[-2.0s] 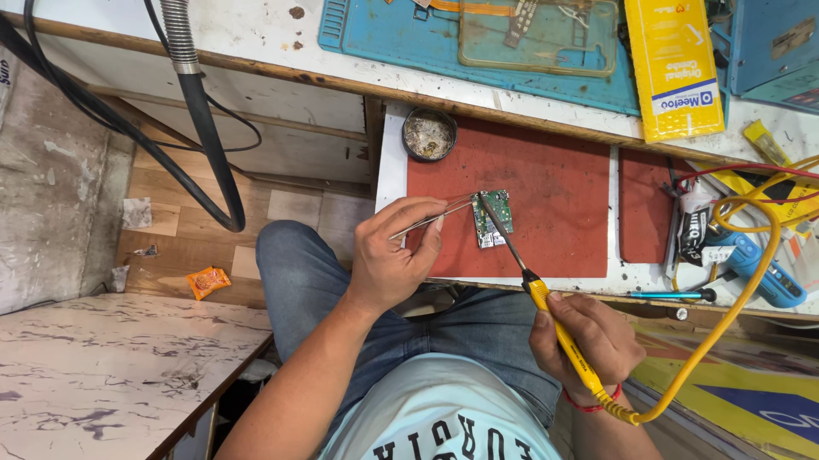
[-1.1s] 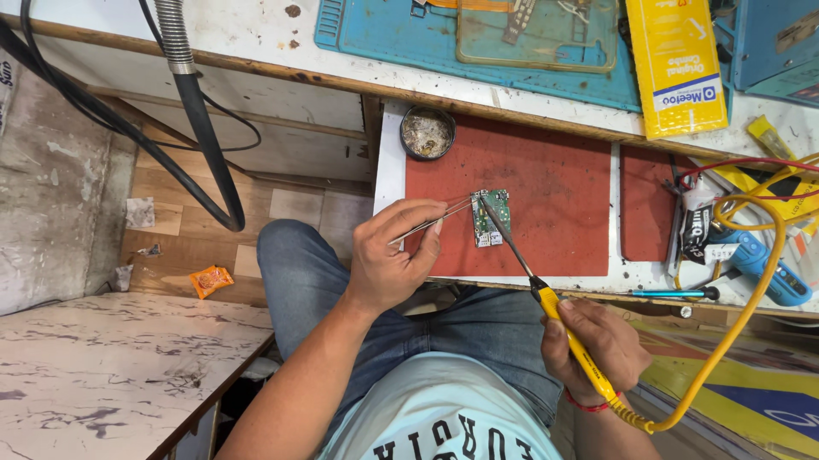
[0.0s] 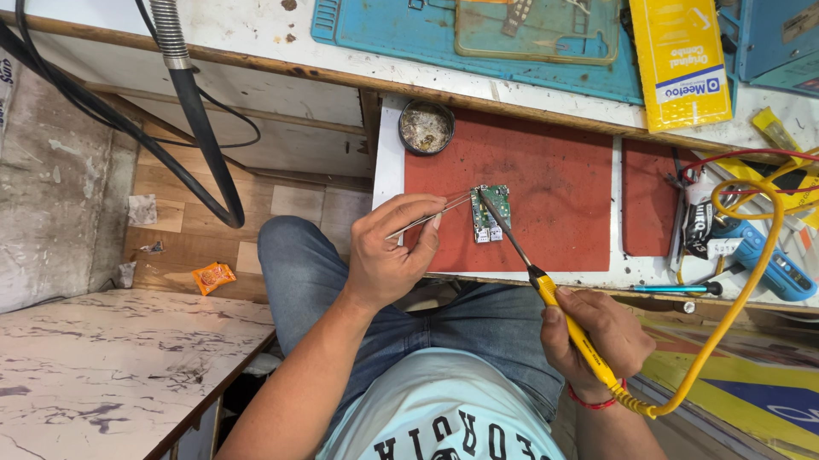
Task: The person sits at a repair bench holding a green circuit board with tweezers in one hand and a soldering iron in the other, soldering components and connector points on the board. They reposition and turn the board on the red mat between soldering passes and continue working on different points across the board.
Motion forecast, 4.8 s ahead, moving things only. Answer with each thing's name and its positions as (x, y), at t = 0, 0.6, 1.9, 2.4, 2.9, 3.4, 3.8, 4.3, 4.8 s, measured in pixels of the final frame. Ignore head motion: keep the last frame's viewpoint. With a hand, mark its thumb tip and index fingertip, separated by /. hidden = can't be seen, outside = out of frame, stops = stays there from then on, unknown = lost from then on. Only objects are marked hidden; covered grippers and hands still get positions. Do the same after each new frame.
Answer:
right hand: (554, 298)/(563, 295) (577, 300)/(581, 289) (588, 293)/(585, 280) (617, 274)/(615, 261) (590, 286)/(586, 271) (584, 285)/(581, 274) (599, 294)/(597, 279) (597, 294)/(593, 279) (584, 289)/(583, 279)

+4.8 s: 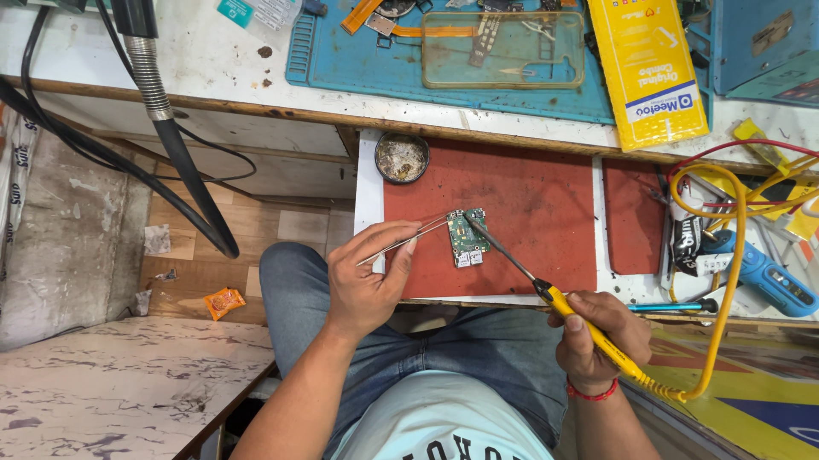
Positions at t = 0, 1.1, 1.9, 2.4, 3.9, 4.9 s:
right hand: (575, 309)/(575, 298) (567, 313)/(569, 305) (571, 309)/(571, 297) (595, 314)/(591, 289) (601, 297)/(603, 274) (587, 322)/(590, 306)

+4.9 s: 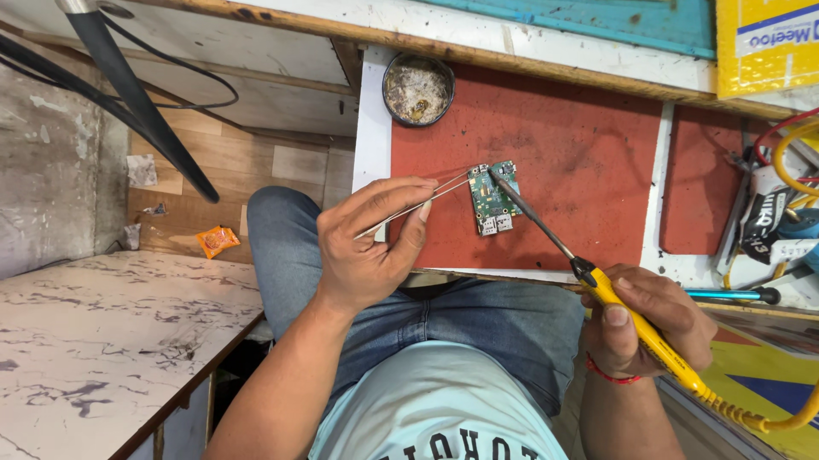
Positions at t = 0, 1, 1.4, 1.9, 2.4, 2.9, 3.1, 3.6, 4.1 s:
right hand: (624, 307)/(626, 287) (618, 311)/(621, 293) (614, 309)/(618, 288) (616, 307)/(620, 289) (643, 319)/(648, 291) (616, 304)/(621, 279) (610, 298)/(618, 280) (609, 298)/(615, 280) (615, 303)/(619, 280)

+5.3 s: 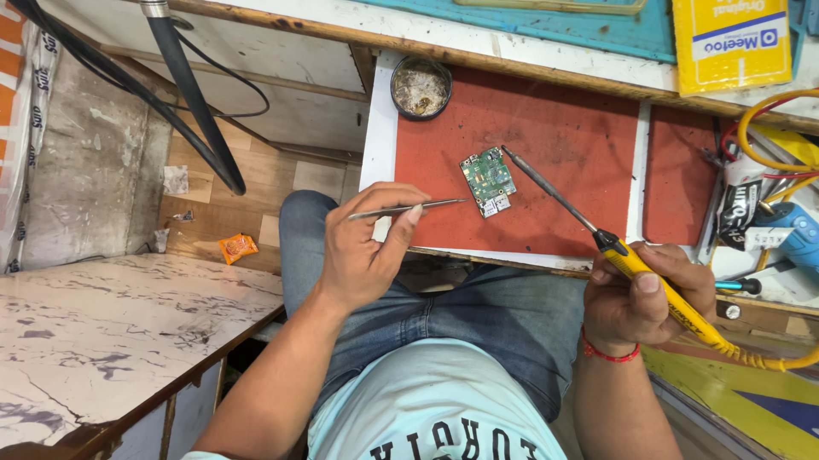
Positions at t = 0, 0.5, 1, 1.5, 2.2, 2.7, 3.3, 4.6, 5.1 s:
green circuit board: (488, 180) (493, 179) (493, 179) (505, 188) (516, 194) (516, 194) (516, 189) (513, 181) (513, 181)
left hand: (412, 209)/(419, 198) (454, 195)/(464, 177) (421, 178)/(424, 162) (441, 228)/(443, 213) (475, 235)/(485, 220) (480, 216)/(492, 205) (496, 173)/(509, 162) (470, 150)/(477, 134) (421, 199)/(424, 188)
right hand: (654, 278)/(655, 254) (644, 272)/(644, 253) (633, 265)/(634, 247) (633, 259)/(636, 242) (662, 247)/(646, 235) (672, 254)/(657, 242) (677, 263)/(655, 248) (666, 273)/(651, 255) (655, 284)/(645, 262)

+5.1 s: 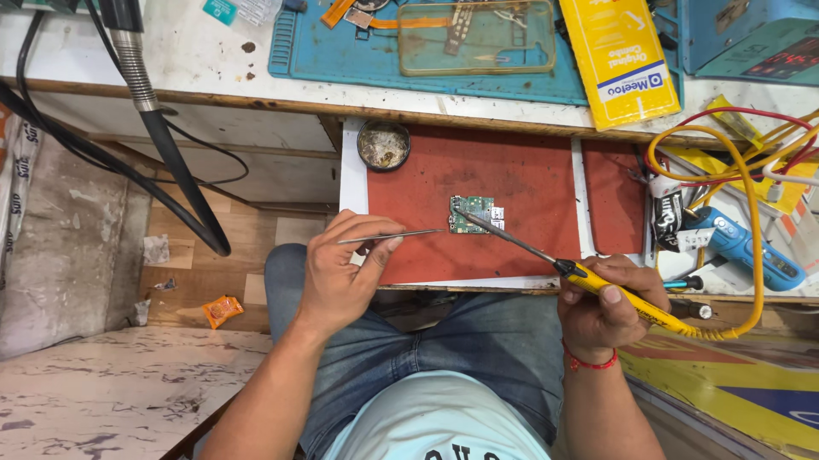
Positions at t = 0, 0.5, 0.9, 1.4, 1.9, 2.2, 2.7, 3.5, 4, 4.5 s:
green circuit board: (476, 215) (484, 221) (486, 219) (486, 219) (486, 219) (486, 219) (483, 208) (471, 189) stops
left hand: (396, 240)/(398, 230) (419, 251)/(422, 239) (410, 248)/(410, 235) (422, 252)/(423, 236) (420, 257)/(421, 241) (432, 282)/(434, 266) (457, 243)/(460, 228) (407, 213)/(411, 200) (418, 201)/(426, 186) (423, 219)/(432, 206)
right hand: (615, 292)/(604, 273) (618, 313)/(618, 298) (632, 337)/(631, 320) (632, 337)/(631, 319) (628, 337)/(626, 320) (634, 341)/(633, 320) (647, 338)/(647, 318) (597, 302)/(598, 283) (605, 300)/(605, 284) (618, 311)/(617, 295)

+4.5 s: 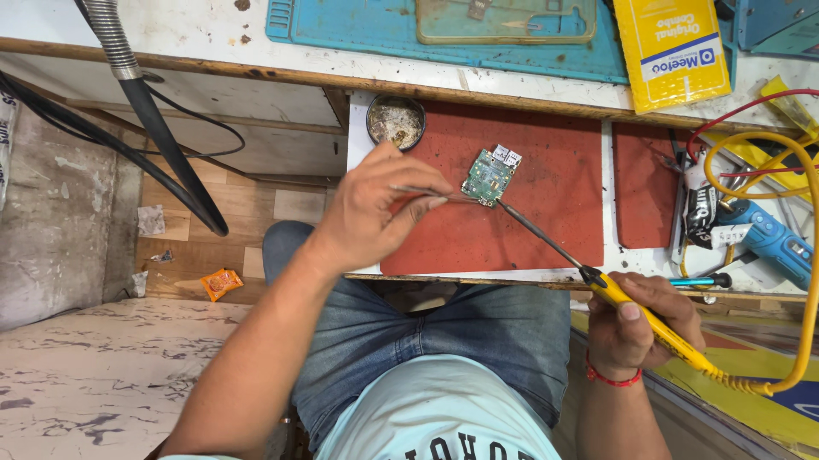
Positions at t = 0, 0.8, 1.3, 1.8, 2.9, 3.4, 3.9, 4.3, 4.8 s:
right hand: (635, 305)/(635, 288) (634, 301)/(634, 286) (625, 299)/(623, 283) (627, 307)/(629, 291) (619, 303)/(619, 290) stops

